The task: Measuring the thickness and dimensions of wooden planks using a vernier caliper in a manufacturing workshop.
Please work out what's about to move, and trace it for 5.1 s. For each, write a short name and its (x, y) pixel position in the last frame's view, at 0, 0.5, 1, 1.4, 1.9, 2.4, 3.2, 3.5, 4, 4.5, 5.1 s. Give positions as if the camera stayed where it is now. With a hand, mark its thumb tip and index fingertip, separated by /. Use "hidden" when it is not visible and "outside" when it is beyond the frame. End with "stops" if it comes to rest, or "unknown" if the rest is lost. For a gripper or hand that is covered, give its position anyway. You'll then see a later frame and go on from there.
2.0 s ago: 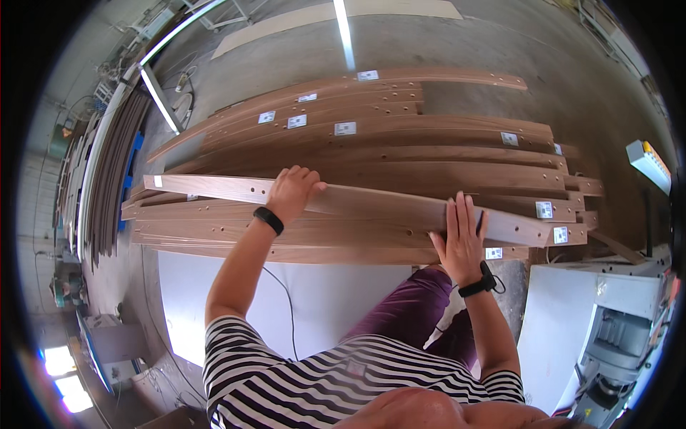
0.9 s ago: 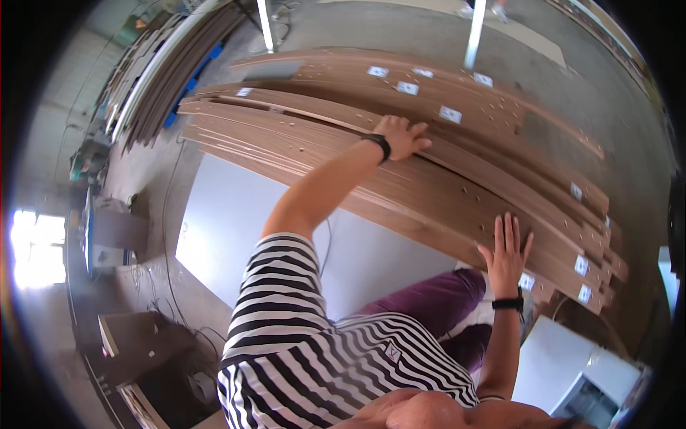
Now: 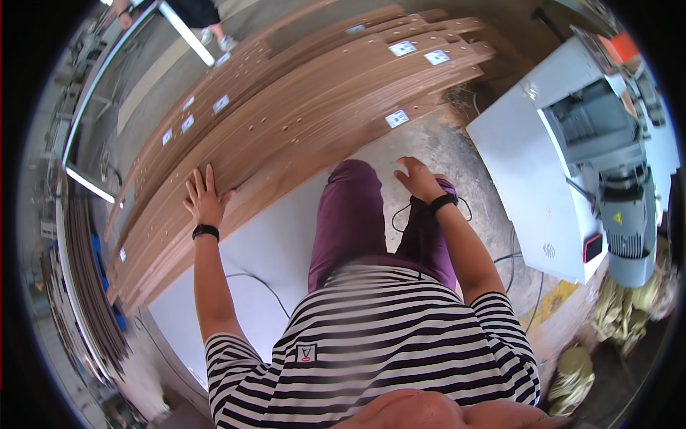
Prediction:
long brown wooden plank with drilled holes: (268, 145) (268, 145) (268, 145) (268, 145) (268, 145) (268, 145) (268, 145) (250, 149) (267, 137) (248, 152) (272, 136)
left hand: (229, 191)/(207, 162) (225, 191)/(204, 155) (230, 194)/(206, 158) (238, 193)/(214, 159) (240, 198)/(213, 167) (238, 185)/(210, 161) (239, 185)/(213, 174) (230, 190)/(210, 174) (210, 206)/(198, 189) (189, 220)/(180, 203) (175, 212)/(170, 202)
right hand: (398, 169)/(402, 157) (406, 159)/(409, 153) (383, 116)/(396, 99) (389, 123)/(399, 106) (392, 127)/(399, 110) (429, 170)/(434, 169) (426, 167)/(429, 167) (421, 169)/(428, 172) (429, 172)/(431, 173) (434, 166)/(435, 167) (567, 122)/(541, 115)

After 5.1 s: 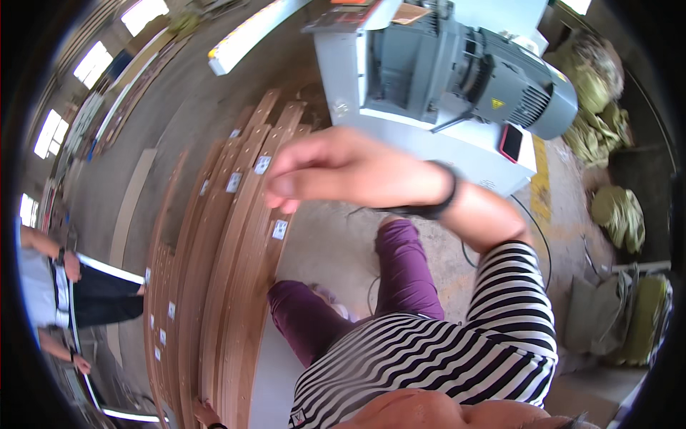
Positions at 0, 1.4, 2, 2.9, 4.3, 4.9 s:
long brown wooden plank with drilled holes: (225, 300) (221, 353) (229, 351) stops
steel vernier caliper: hidden (390, 155) (222, 241) (212, 238) (218, 239) (219, 238)
left hand: (204, 398)/(195, 393) (214, 352)/(201, 354) (199, 267)/(197, 258) (208, 270)/(210, 276) (212, 271)/(212, 277) (213, 271)/(215, 274)
right hand: (285, 188)/(277, 198) (394, 185)/(387, 183) (240, 225)/(251, 216) (222, 219)/(212, 210) (229, 219)/(216, 218) (231, 218)/(216, 219)

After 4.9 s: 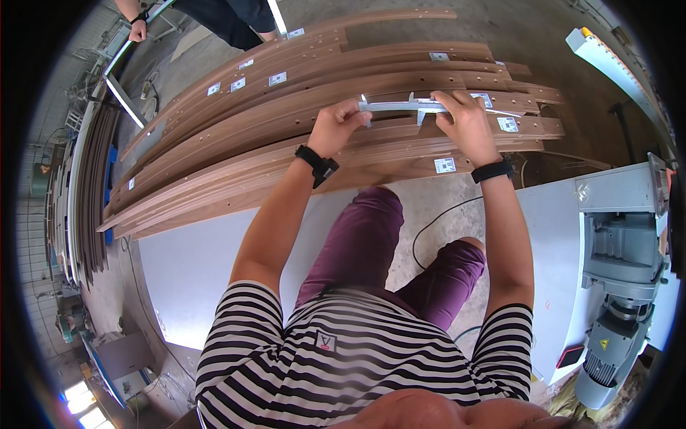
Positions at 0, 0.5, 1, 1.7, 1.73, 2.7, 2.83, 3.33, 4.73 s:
left hand: (366, 114)/(363, 117) (369, 113)/(363, 116) (370, 103)/(363, 107) (368, 109)/(363, 112) (367, 108)/(362, 111) (368, 108)/(360, 112) (368, 107)/(360, 112) (371, 115)/(357, 105) (360, 126)/(352, 128)

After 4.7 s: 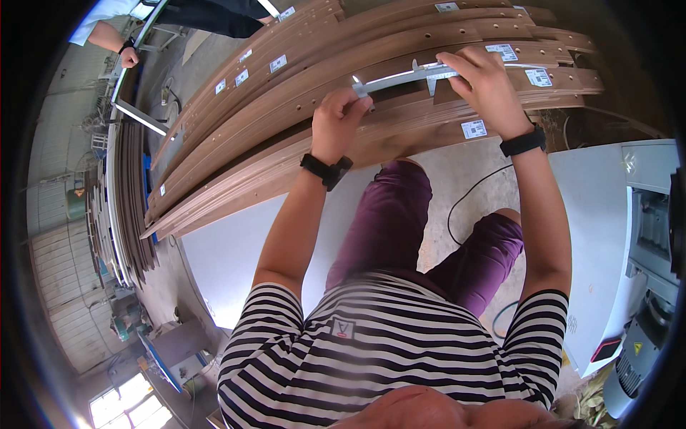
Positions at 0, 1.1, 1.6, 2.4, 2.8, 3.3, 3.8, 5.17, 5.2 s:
long brown wooden plank with drilled holes: (273, 150) (273, 150) (287, 149) (269, 148) (277, 148) stops
left hand: (367, 100)/(360, 104) (371, 97)/(361, 102) (379, 97)/(374, 101) (370, 91)/(364, 93) (373, 91)/(365, 96) (368, 95)/(359, 99) stops
right hand: (457, 76)/(445, 57) (455, 70)/(442, 49) (460, 78)/(449, 55) (455, 71)/(443, 55) (457, 73)/(445, 54) (457, 72)/(443, 51) (452, 75)/(437, 50) stops

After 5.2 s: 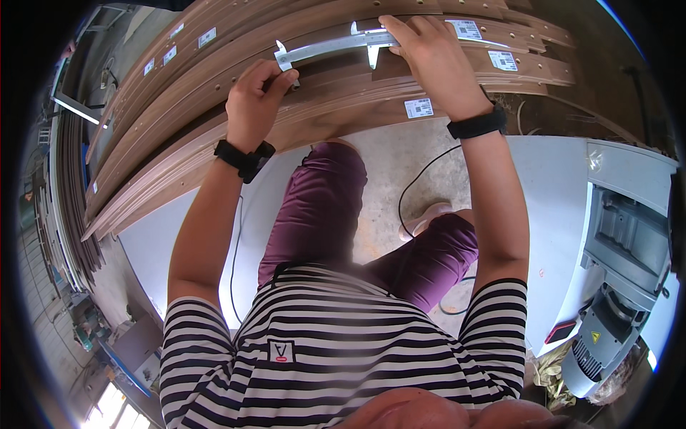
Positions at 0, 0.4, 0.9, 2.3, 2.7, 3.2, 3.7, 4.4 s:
long brown wooden plank with drilled holes: (198, 129) (217, 161) (209, 159) (226, 250) (218, 266) (215, 275) stops
steel vernier caliper: (352, 42) (380, 52) (371, 83) (364, 195) (355, 222) (346, 236) stops
left hand: (294, 71)/(282, 76) (295, 130)/(294, 114) (295, 133)/(300, 123) (285, 248)/(289, 233) (281, 264)/(283, 250) (279, 270)/(279, 261) stops
right hand: (396, 43)/(382, 14) (419, 69)/(411, 36) (416, 91)/(404, 62) (424, 201)/(402, 170) (420, 234)/(400, 203) (406, 254)/(393, 228) (405, 255)/(394, 233) (403, 253)/(390, 233)

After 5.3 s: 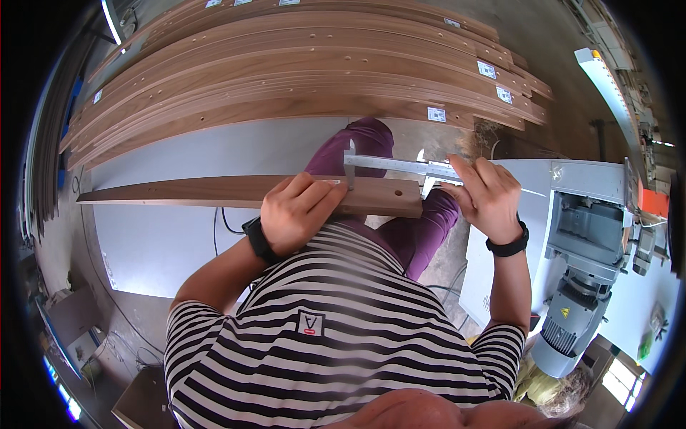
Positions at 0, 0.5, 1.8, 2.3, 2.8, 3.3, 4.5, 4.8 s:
right hand: (450, 185)/(456, 157) (455, 180)/(455, 153) (454, 177)/(456, 146) (452, 180)/(456, 152) (458, 176)/(463, 153) (463, 176)/(466, 150) unknown

